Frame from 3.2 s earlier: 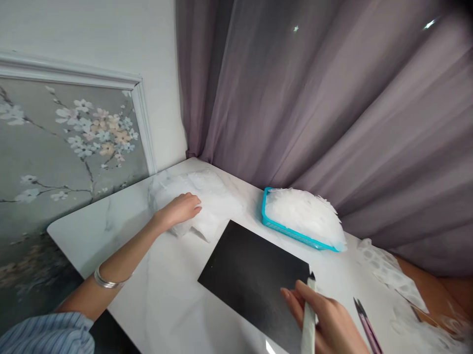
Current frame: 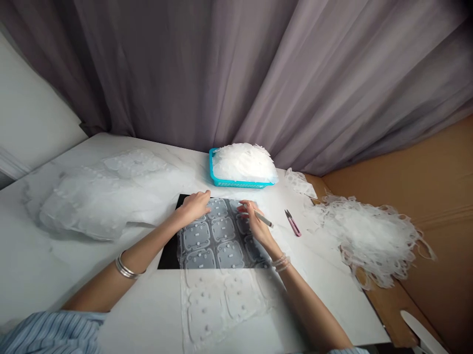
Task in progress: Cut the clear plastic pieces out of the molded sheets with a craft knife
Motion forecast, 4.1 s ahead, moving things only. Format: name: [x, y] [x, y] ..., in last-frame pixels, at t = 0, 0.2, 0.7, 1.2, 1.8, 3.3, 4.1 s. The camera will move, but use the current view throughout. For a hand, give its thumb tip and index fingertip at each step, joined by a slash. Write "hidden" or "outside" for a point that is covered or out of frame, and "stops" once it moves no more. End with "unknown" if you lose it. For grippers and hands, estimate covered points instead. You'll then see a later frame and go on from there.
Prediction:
white craft knife: [260, 217] [259, 205] [242, 197] [253, 202] [245, 211] [240, 212] [253, 203]
left hand: [211, 206]/[210, 199] [218, 200]/[216, 194] [225, 197]/[223, 193] unknown
right hand: [251, 203]/[241, 203] [245, 195]/[236, 199] [230, 192]/[228, 201] [239, 192]/[234, 197] [237, 204]/[239, 206] [234, 201]/[232, 207] [242, 192]/[235, 197]

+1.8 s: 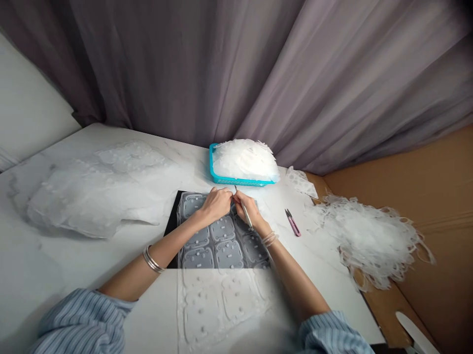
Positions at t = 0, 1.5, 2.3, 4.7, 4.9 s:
white craft knife: [245, 209] [240, 210] [254, 202] [271, 217] [293, 222]
clear molded plastic sheet: [218, 264] [216, 262] [221, 262] [212, 242] [212, 242]
clear molded plastic sheet: [222, 264] [219, 262] [215, 259] [133, 175] [133, 175]
left hand: [236, 201]/[235, 194] [232, 206]/[233, 198] [224, 188]/[226, 192] unknown
right hand: [237, 202]/[239, 204] [234, 199]/[232, 205] [242, 189]/[235, 194] [263, 199]/[263, 206] [279, 208]/[277, 216]

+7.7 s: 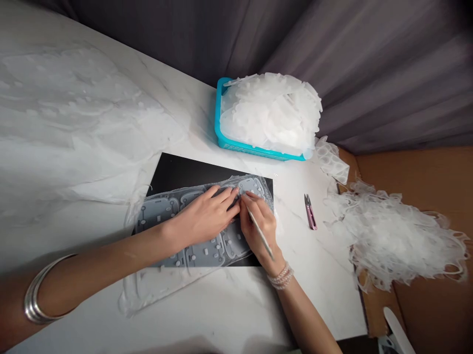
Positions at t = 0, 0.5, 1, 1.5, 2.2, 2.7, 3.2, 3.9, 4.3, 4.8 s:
white craft knife: [258, 230] [238, 234] [351, 224] [348, 247] [294, 208] [321, 225] [327, 231] [329, 233] [331, 233] [334, 216]
clear molded plastic sheet: [197, 234] [198, 234] [201, 237] [209, 241] [207, 237] [211, 239] stops
small clear plastic piece: hidden [254, 188] [302, 199] [249, 211] [245, 186] [252, 192] [256, 191] [261, 190] [265, 190] [282, 166]
left hand: [231, 216]/[237, 202] [231, 215]/[237, 199] [231, 215]/[242, 199] [263, 187]/[265, 201] [258, 177]/[251, 178] [255, 176]/[261, 172] [256, 169]/[266, 171] [257, 170]/[267, 172] [256, 166]/[268, 173] [254, 162]/[261, 168]
right hand: [245, 205]/[239, 197] [243, 209]/[233, 195] [325, 203]/[325, 202] [310, 203]/[295, 206] [283, 191]/[294, 203] [275, 198]/[294, 207] [278, 200]/[302, 211] [284, 198]/[305, 211] [285, 199]/[309, 213] [308, 167]/[325, 185]

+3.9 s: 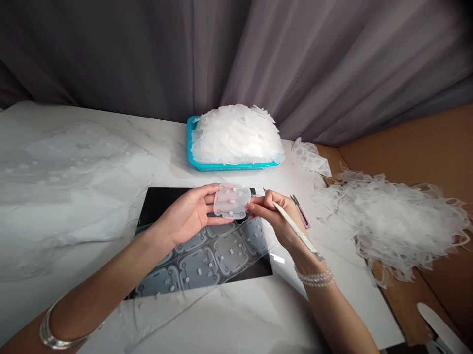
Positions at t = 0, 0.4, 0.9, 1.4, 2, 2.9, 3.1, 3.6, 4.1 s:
white craft knife: [295, 227] [295, 227] [291, 210] [337, 177] [288, 258] [284, 264] [269, 285] [278, 288] [278, 277]
clear molded plastic sheet: [198, 258] [198, 258] [198, 258] [194, 254] [188, 248] stops
small clear plastic piece: [232, 202] [235, 201] [244, 177] hidden hidden hidden hidden hidden hidden
left hand: [222, 185]/[233, 185] [219, 183]/[233, 186] [217, 180]/[228, 183] [231, 212]/[240, 211] [233, 260]/[248, 250] [232, 261]/[247, 252] [231, 261]/[245, 254] [231, 261]/[241, 246] [231, 261]/[242, 247]
right hand: [250, 205]/[274, 212] [251, 205]/[277, 213] [260, 173]/[280, 185] [309, 146]/[294, 153] [258, 244]/[247, 243] [254, 250]/[246, 251] [250, 257]/[241, 250] [253, 258]/[245, 251] [252, 252]/[244, 247]

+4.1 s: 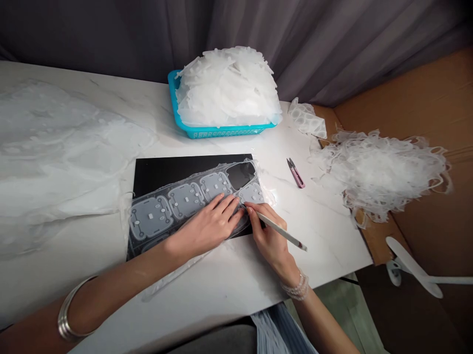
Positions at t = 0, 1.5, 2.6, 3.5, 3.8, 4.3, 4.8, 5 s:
white craft knife: [277, 228] [307, 211] [335, 244] [327, 219] [306, 207] [294, 205] [309, 215] outside
clear molded plastic sheet: [191, 216] [194, 213] [195, 215] [198, 215] [201, 218] [204, 220] [257, 206] [311, 260]
left hand: [233, 222]/[241, 209] [233, 227]/[246, 213] [237, 221]/[238, 212] [260, 197]/[261, 192] [266, 200]/[264, 197] [278, 189]/[274, 191] [322, 133]/[294, 133] unknown
right hand: [252, 211]/[244, 208] [273, 201]/[265, 195] [326, 216]/[291, 200] [308, 213]/[286, 211] [281, 209]/[273, 208] [270, 215]/[265, 218] [282, 223]/[270, 233] [377, 238]/[345, 247]

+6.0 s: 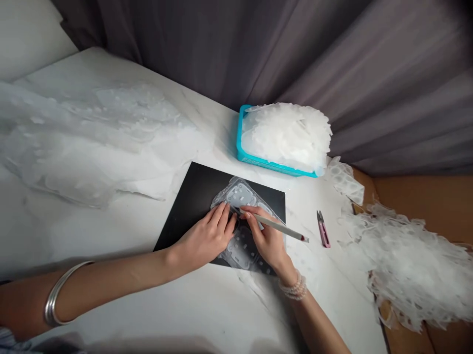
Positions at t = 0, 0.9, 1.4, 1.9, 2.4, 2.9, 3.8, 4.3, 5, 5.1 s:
white craft knife: [276, 225] [273, 235] [254, 252] [247, 250] [251, 241] [334, 213] [284, 237] [291, 216] [287, 227] [288, 217]
clear molded plastic sheet: [245, 224] [245, 226] [244, 224] [244, 224] [245, 224] [256, 235] stops
small clear plastic piece: [239, 196] [239, 196] [239, 196] [239, 196] [239, 196] [285, 199] [248, 203] [240, 199] [239, 203] [237, 204]
left hand: [228, 231]/[234, 214] [224, 229]/[234, 215] [227, 230]/[230, 215] [223, 230]/[230, 212] [224, 230]/[231, 211] [235, 223]/[238, 213] [261, 209]/[255, 217] [260, 196]/[252, 196] [257, 208]/[252, 208] [258, 205]/[254, 205]
right hand: [248, 214]/[240, 210] [245, 218]/[236, 216] [239, 226]/[229, 215] [237, 221]/[230, 208] [241, 211]/[231, 201] [316, 201]/[305, 199] [266, 203]/[282, 215] [272, 194]/[284, 207] [269, 198]/[285, 208] [273, 195]/[286, 206]

